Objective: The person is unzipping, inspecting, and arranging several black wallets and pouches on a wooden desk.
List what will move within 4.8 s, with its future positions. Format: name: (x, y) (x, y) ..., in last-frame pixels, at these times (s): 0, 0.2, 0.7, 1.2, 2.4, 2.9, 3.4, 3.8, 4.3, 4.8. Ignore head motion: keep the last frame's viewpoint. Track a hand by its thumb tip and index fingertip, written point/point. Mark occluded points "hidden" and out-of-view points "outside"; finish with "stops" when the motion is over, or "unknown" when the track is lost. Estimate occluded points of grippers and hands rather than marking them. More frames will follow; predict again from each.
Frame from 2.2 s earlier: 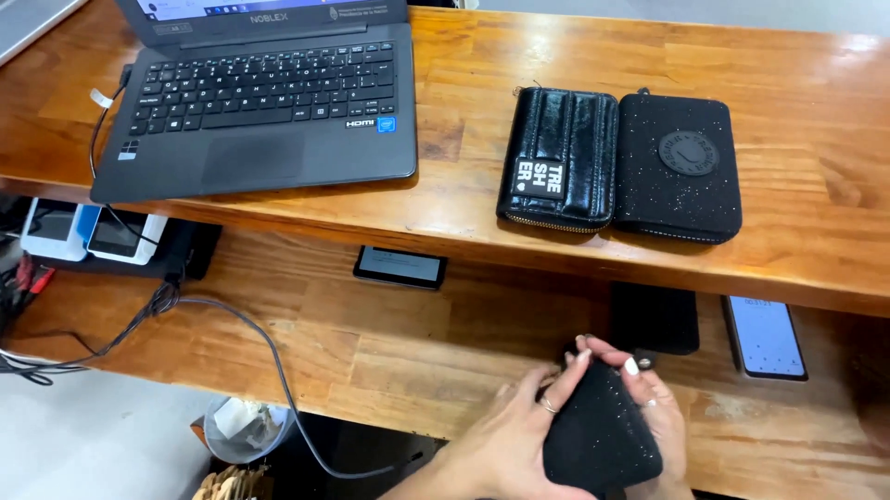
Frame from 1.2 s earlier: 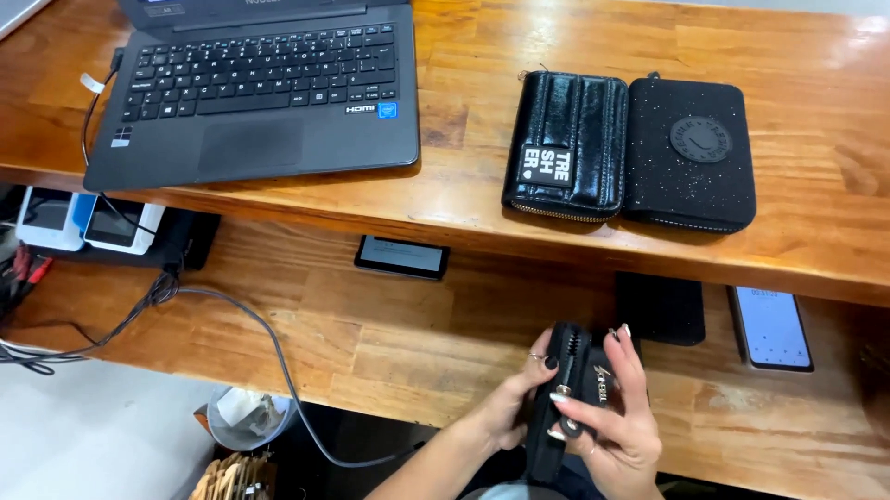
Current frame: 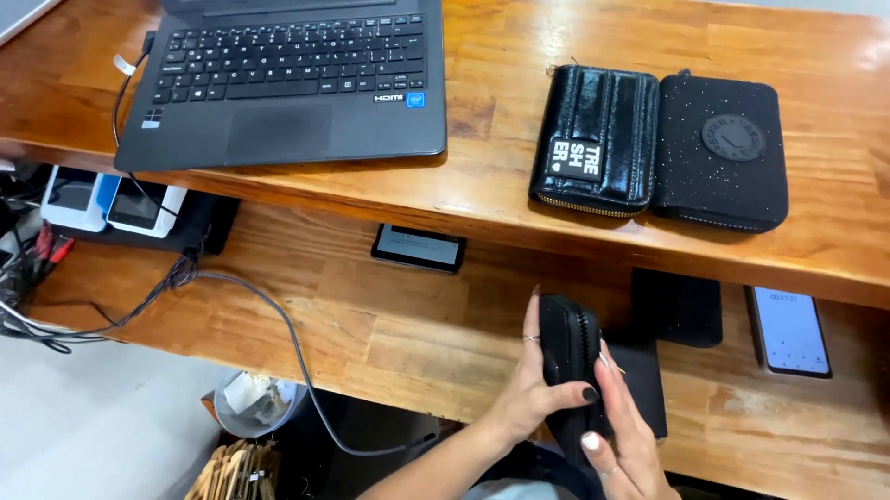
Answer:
black speckled zip wallet: (573, 378) (574, 377) (589, 383) (605, 390) (582, 380) (586, 381) (580, 373) (579, 373) (569, 355) (571, 357)
white foam insert: hidden (574, 363) (575, 385) (599, 383) (651, 378) (600, 367) (588, 358) hidden hidden hidden
left hand: (587, 386)/(536, 292) (581, 379)/(525, 295) (556, 401)/(576, 334) (588, 408)/(548, 307) (552, 397)/(560, 348) (561, 400)/(533, 304) (561, 361)/(518, 302) (576, 370)/(547, 333) (561, 357)/(552, 331) (560, 358)/(549, 333)
right hand: (585, 434)/(598, 361) (605, 404)/(617, 350) (644, 399)/(651, 362) (612, 416)/(612, 389) (667, 410)/(724, 402) (618, 403)/(620, 381) (611, 448)/(611, 371) (595, 421)/(651, 366) (594, 425)/(635, 357) (664, 399)/(655, 433)

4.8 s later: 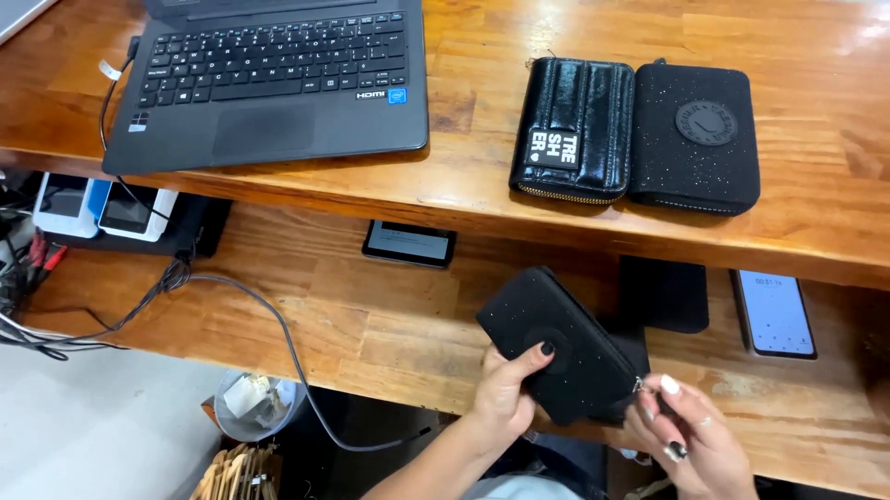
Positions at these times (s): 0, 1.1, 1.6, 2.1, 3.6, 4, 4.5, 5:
black speckled zip wallet: (559, 346) (579, 376) (692, 259) (818, 129) stops
black leather wallet with gold logo: (623, 358) (623, 358) (623, 358) (619, 365) (591, 423) (590, 421) (554, 332) (567, 327)
left hand: (549, 348)/(539, 324) (582, 374)/(545, 314) (598, 418)/(596, 373) (623, 436)/(616, 322) (618, 419)/(548, 391) (600, 396)/(563, 401) (527, 309)/(563, 327) (534, 328)/(570, 326)
right hand: (652, 385)/(643, 418) (600, 436)/(654, 349) unknown

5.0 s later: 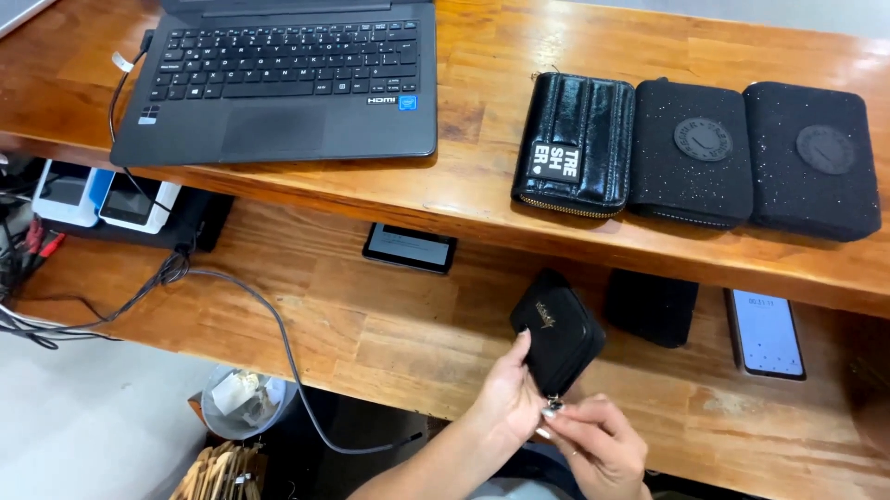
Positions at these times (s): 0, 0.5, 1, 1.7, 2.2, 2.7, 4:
black leather wallet with gold logo: (559, 333) (587, 371) (593, 374) (603, 368) (604, 367) (607, 367) (588, 377)
left hand: (526, 333)/(561, 333) (583, 380)/(547, 318) (551, 410)/(566, 332) (574, 410)/(548, 304) (588, 410)/(547, 300) (593, 413)/(547, 297) (583, 373)/(584, 356)
right hand: (550, 425)/(557, 415) (601, 411)/(605, 366) (637, 388)/(639, 355) (633, 392)/(651, 352) (639, 389)/(652, 353) (643, 392)/(651, 354) (633, 382)/(624, 362)

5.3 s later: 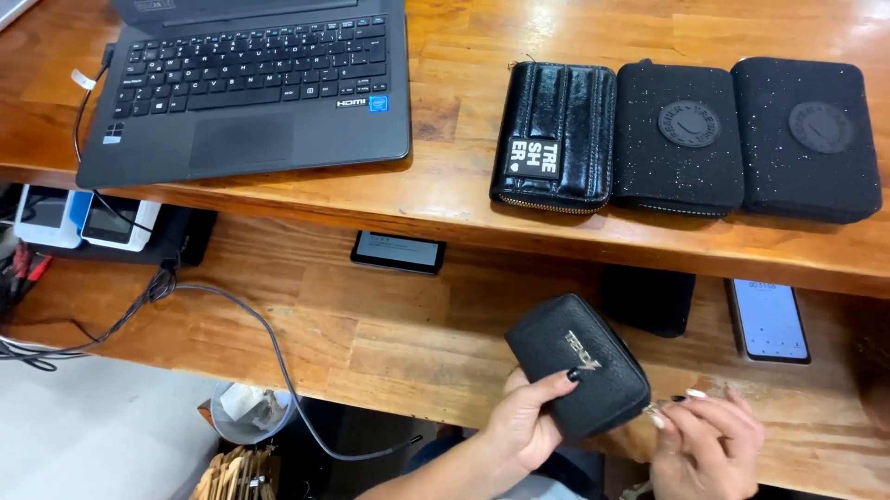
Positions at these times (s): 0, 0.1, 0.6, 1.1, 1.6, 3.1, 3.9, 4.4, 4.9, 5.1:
black leather wallet with gold logo: (578, 367) (598, 380) (630, 463) (606, 398) (780, 86) (713, 104) stops
black speckled zip wallet: (648, 299) (648, 299) (648, 299) (648, 299) (648, 299) (569, 349) (557, 405) (523, 384) (487, 302) (520, 328)
left hand: (574, 377)/(571, 351) (586, 398)/(589, 365) (593, 475)/(628, 419) (598, 382)/(585, 345) (625, 456)/(624, 389) (567, 352)/(555, 320) (579, 422)/(546, 382) (534, 374)/(524, 353) (449, 273)/(472, 275) (485, 290)/(497, 291)
right hand: (655, 412)/(661, 410) (684, 418)/(692, 410) (660, 420)/(648, 419) (620, 444)/(642, 374) (795, 144)/(864, 76) (545, 399)/(611, 324) (606, 382)/(599, 357) (609, 408)/(623, 395) (547, 435)/(550, 437) (605, 405)/(616, 361)

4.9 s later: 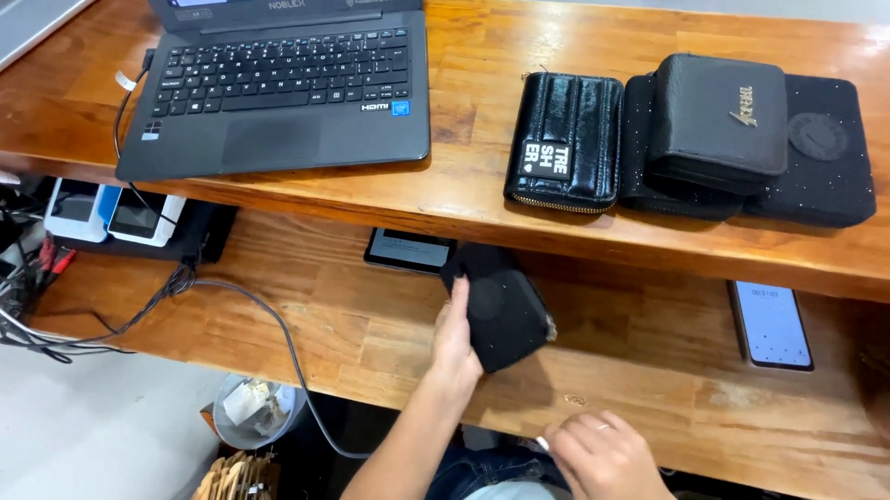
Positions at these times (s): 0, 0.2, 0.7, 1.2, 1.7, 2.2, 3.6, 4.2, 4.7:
black speckled zip wallet: (498, 306) (530, 331) (562, 353) (574, 379) (570, 356) (602, 378) (607, 401) (614, 405) (620, 418)
white foam insert: hidden hidden hidden hidden hidden hidden (591, 399) (685, 438) (651, 438)
left hand: (463, 276)/(484, 279) (498, 292)/(508, 295) (559, 356)/(540, 327) (592, 407)/(582, 364) (559, 371)/(547, 332) (591, 357)/(557, 304) (583, 413)/(572, 315) (597, 422)/(587, 321) (588, 426)/(593, 326)
right hand: (556, 435)/(558, 438) (613, 405)/(625, 362) (624, 418)/(639, 384) (660, 414)/(649, 391) (577, 441)/(554, 431) (644, 447)/(649, 370) (586, 441)/(619, 359) (716, 485)/(751, 404) (674, 499)/(693, 438)

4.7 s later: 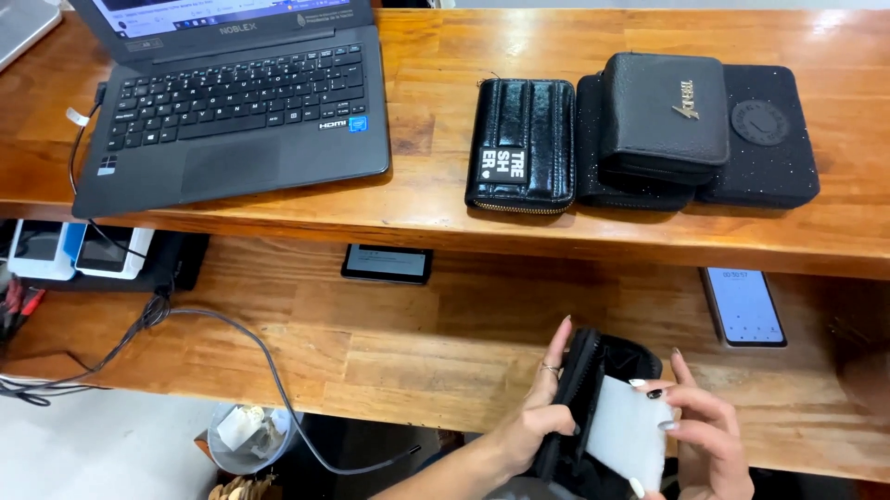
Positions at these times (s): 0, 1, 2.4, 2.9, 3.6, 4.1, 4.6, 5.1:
black speckled zip wallet: (601, 414) (601, 410) (590, 391) (570, 364) (534, 351) (556, 386) (576, 424) (572, 395)
white foam insert: (629, 432) (617, 417) (604, 384) hidden hidden hidden hidden hidden
left hand: (569, 426)/(568, 324) (554, 426)/(567, 320) (558, 410)/(545, 308) (565, 372)/(513, 305) (526, 349)/(538, 339) (565, 421)/(561, 381) (528, 436)/(562, 392) (582, 410)/(560, 363)
right hand: (654, 491)/(668, 428) (612, 456)/(645, 414) (626, 426)/(626, 377) (609, 425)/(642, 360) (552, 429)/(557, 436) (654, 407)/(647, 446) (608, 435)/(624, 461) (602, 440)/(625, 376)

